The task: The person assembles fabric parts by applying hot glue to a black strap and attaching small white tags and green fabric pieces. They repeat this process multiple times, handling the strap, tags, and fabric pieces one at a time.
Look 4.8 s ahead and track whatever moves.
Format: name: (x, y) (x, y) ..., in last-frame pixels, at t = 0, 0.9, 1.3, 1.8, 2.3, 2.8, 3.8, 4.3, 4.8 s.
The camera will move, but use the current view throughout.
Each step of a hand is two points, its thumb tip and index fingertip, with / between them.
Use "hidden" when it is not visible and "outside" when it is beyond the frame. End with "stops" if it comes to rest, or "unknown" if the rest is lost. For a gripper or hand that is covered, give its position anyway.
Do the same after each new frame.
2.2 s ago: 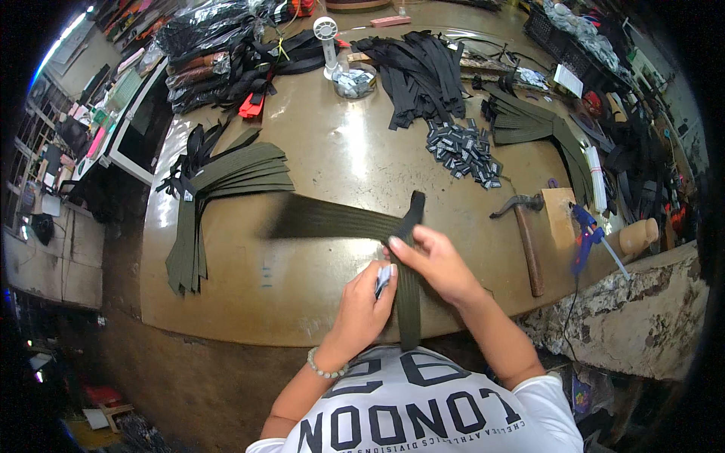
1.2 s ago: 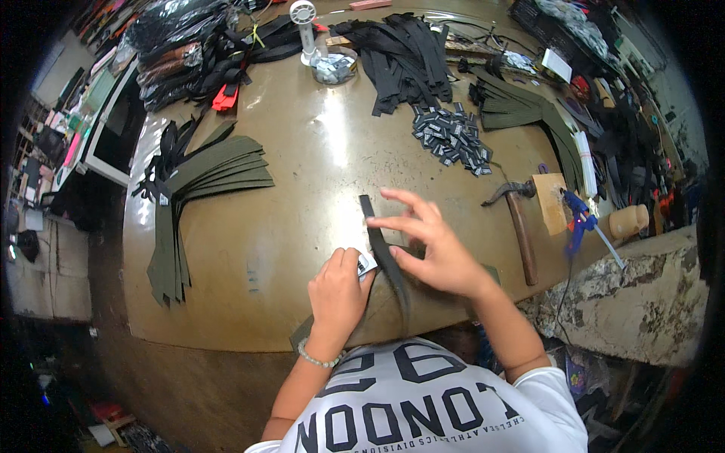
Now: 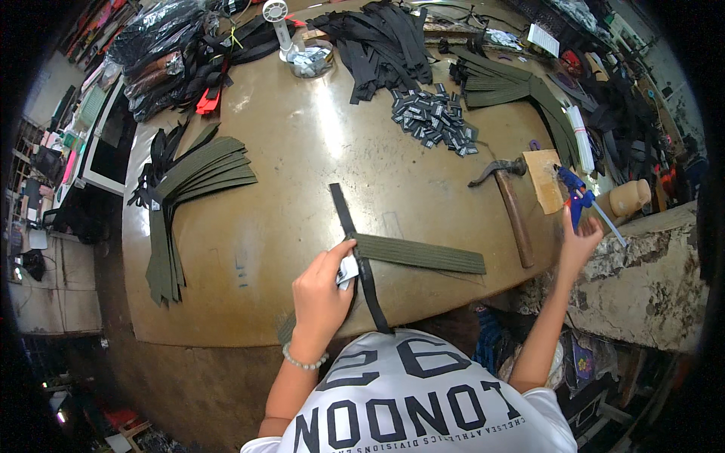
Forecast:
green V-shaped fabric piece with black strap: (360, 247) (344, 242) stops
bunch of small white tags: (347, 271) (336, 266) (334, 267) (309, 259) (334, 275) (314, 275) (350, 256) (346, 271) (335, 280)
single small white tag: hidden hidden hidden hidden (363, 263) (365, 263) (386, 249) (379, 259) (367, 265)
blue hot glue gun: (578, 193) (372, 209) (383, 241) (583, 204) stops
left hand: (352, 268)/(353, 244) (333, 273)/(334, 250) (332, 271)/(333, 252) (294, 239)/(314, 226) (330, 248)/(348, 245) (343, 270)/(350, 266) (379, 251)/(381, 250) (373, 264)/(371, 264) (358, 270)/(357, 271)
right hand: (581, 207)/(587, 215) (374, 225)/(389, 190) (384, 260)/(396, 222) (579, 212)/(582, 226) (363, 267)/(360, 270) (383, 261)/(375, 261) (398, 255)/(394, 238) (390, 263)/(383, 254) (377, 265)/(374, 262)

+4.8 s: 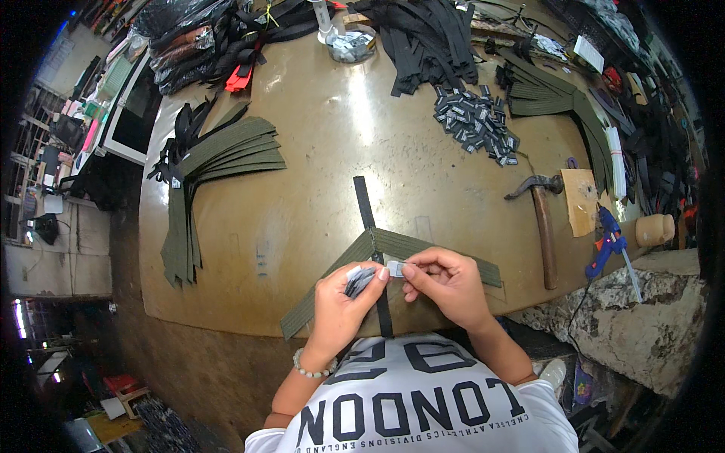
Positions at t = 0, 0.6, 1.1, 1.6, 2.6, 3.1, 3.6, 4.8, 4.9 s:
bunch of small white tags: (359, 280) (356, 246) (337, 247) (350, 256) (360, 250) (371, 257) (318, 263) (369, 250) (348, 254)
single small white tag: (394, 268) (380, 239) (377, 241) (377, 239) (383, 247) stops
claw hammer with wooden handle: (543, 217) (543, 217) (543, 217) (543, 217) (543, 217) (543, 217) (527, 213) (539, 214) (539, 213)
left hand: (384, 273)/(382, 273) (373, 240)/(353, 251) (361, 244)/(345, 244) (367, 254)/(359, 246) (376, 248)/(358, 246) (373, 265)/(370, 229) (329, 252)/(330, 241) (377, 250)/(369, 232) (364, 257)/(353, 237)
right hand: (405, 270)/(401, 265) (382, 240)/(398, 244) (381, 245)/(398, 247) (381, 243)/(397, 246) (377, 222)/(372, 220) (403, 138)/(402, 128) (509, 228)/(512, 237) (537, 226)/(552, 221) (538, 226)/(553, 221)

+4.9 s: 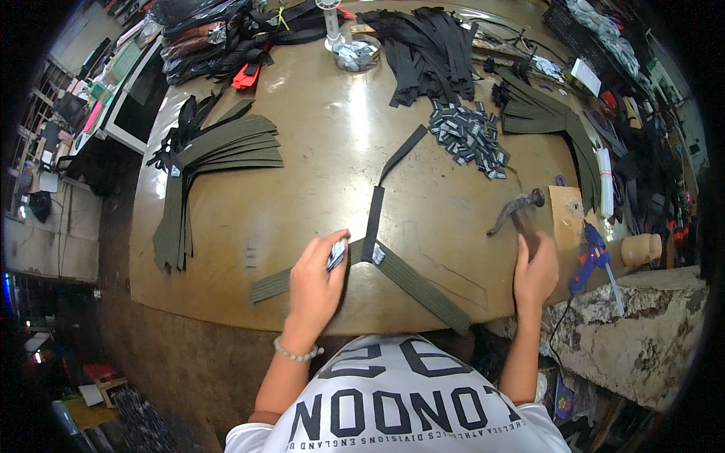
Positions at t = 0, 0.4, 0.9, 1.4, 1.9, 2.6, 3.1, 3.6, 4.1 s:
green V-shaped fabric piece with black strap: (368, 250) (365, 228) (183, 158) stops
bunch of small white tags: (336, 254) (330, 222) (207, 149) (380, 81) (344, 163) (344, 249) (322, 241) (311, 295) (333, 306)
single small white tag: (378, 255) (375, 236) (263, 193) (180, 161) stops
long black strap: hidden hidden hidden hidden (383, 125) (372, 165) (371, 109) (369, 199) (379, 195)
long black strap: hidden hidden hidden hidden (393, 144) (381, 184) stops
left hand: (351, 258)/(342, 238) (320, 233)/(329, 222) (216, 142)/(214, 132) (398, 88)/(384, 92) (365, 165)/(358, 177) (357, 248)/(349, 252) (343, 232)/(342, 236) (327, 288)/(322, 292) (358, 301)/(351, 303)
right hand: (523, 239)/(538, 235) (527, 235)/(542, 232) (523, 238)/(537, 235) (514, 240)/(530, 235) (469, 238)/(480, 223) (380, 90)/(375, 93) outside (370, 150)/(370, 139) (358, 210)/(353, 224)

